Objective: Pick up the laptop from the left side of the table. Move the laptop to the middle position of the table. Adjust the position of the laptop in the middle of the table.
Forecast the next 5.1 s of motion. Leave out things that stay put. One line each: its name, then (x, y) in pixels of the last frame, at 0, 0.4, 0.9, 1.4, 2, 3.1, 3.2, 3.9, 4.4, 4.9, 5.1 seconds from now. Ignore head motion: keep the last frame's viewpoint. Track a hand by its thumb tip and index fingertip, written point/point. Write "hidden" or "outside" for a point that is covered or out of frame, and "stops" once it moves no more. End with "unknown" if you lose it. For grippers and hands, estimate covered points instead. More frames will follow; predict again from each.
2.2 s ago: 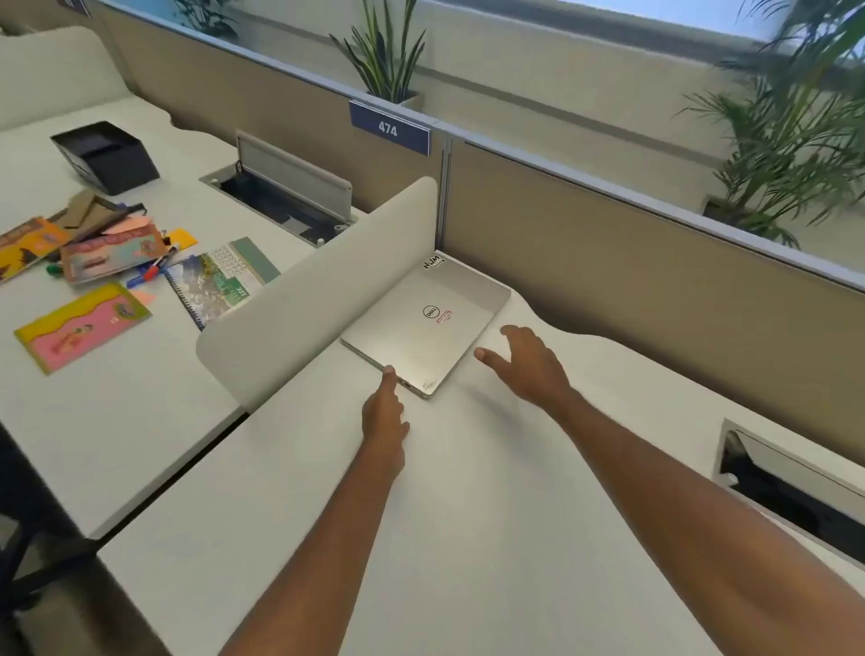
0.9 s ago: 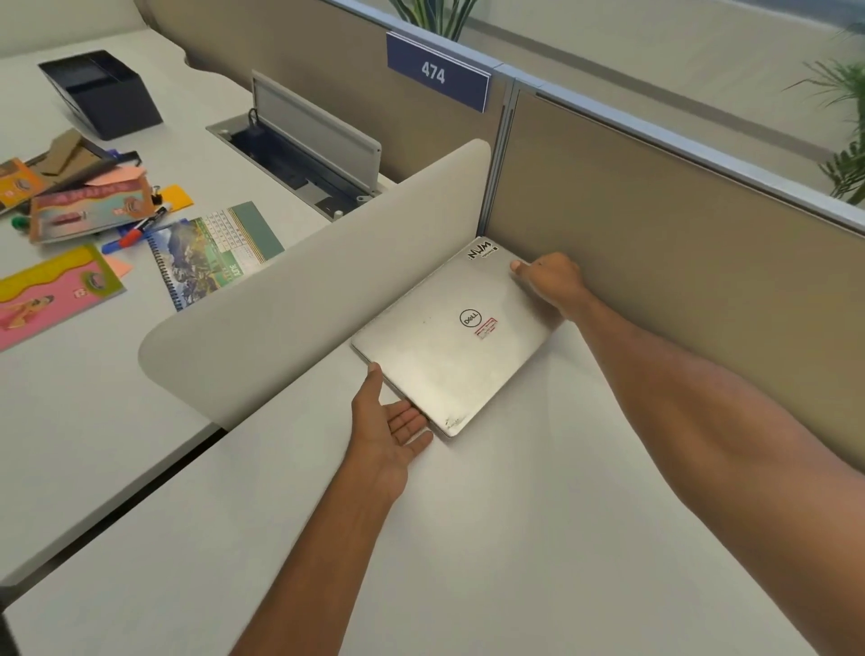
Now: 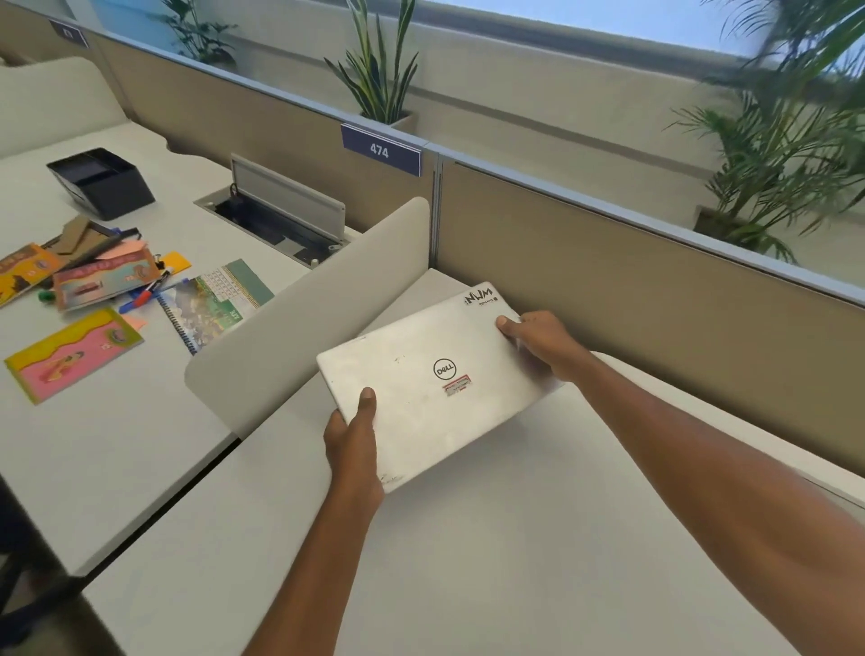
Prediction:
silver Dell laptop: (438, 383) (476, 418) (590, 496) (774, 655) outside outside outside outside outside outside outside
left hand: (368, 390)/(372, 396) (392, 415)/(396, 425) (471, 461)/(475, 470) (602, 548)/(569, 549) outside outside outside outside outside outside outside
right hand: (498, 321)/(518, 338) (548, 353)/(566, 373) (686, 446)/(690, 461) outside outside outside outside outside outside outside outside

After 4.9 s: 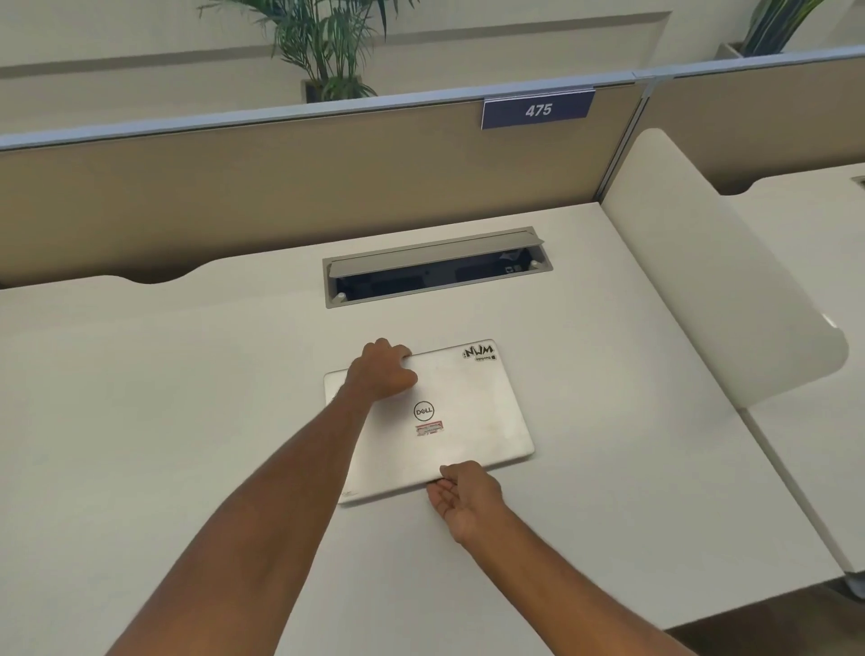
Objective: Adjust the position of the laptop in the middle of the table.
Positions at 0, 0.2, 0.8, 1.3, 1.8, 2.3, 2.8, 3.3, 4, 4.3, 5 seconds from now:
left hand: (404, 377)/(406, 355) (401, 377)/(403, 361) (380, 407)/(369, 409) (365, 426)/(364, 429) (365, 445)/(352, 443) (363, 424)/(346, 403) (393, 361)/(388, 332) (405, 351)/(401, 344) (368, 353)/(372, 342) (353, 354)/(357, 347) (331, 426)/(321, 418)
right hand: (438, 474)/(437, 470) (443, 479)/(441, 479) (481, 429)/(480, 442) (476, 388)/(479, 402) (474, 394)/(480, 410) (445, 451)/(460, 421) (406, 515)/(402, 527) (416, 511)/(409, 532) (434, 512)/(435, 527) (462, 502)/(461, 508) (508, 402)/(505, 401)

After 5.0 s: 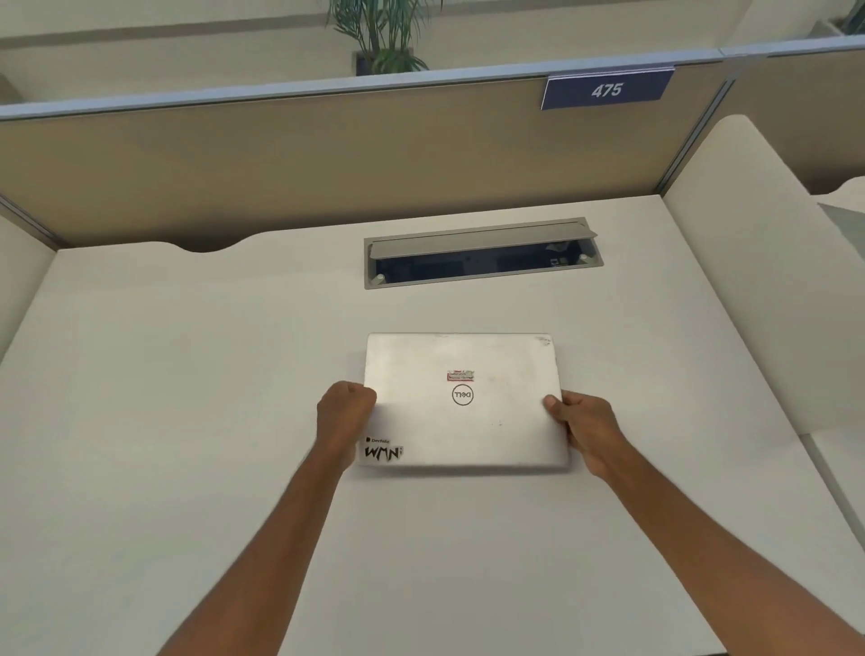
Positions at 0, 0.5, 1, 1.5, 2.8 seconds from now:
left hand: (363, 409)/(354, 400) (368, 421)/(354, 415) (363, 423)/(351, 418) (391, 425)/(378, 423) (395, 481)/(369, 438)
right hand: (544, 402)/(541, 400) (541, 394)/(539, 396) (544, 393)/(551, 408) (537, 410)/(548, 411) (538, 476)/(551, 403)

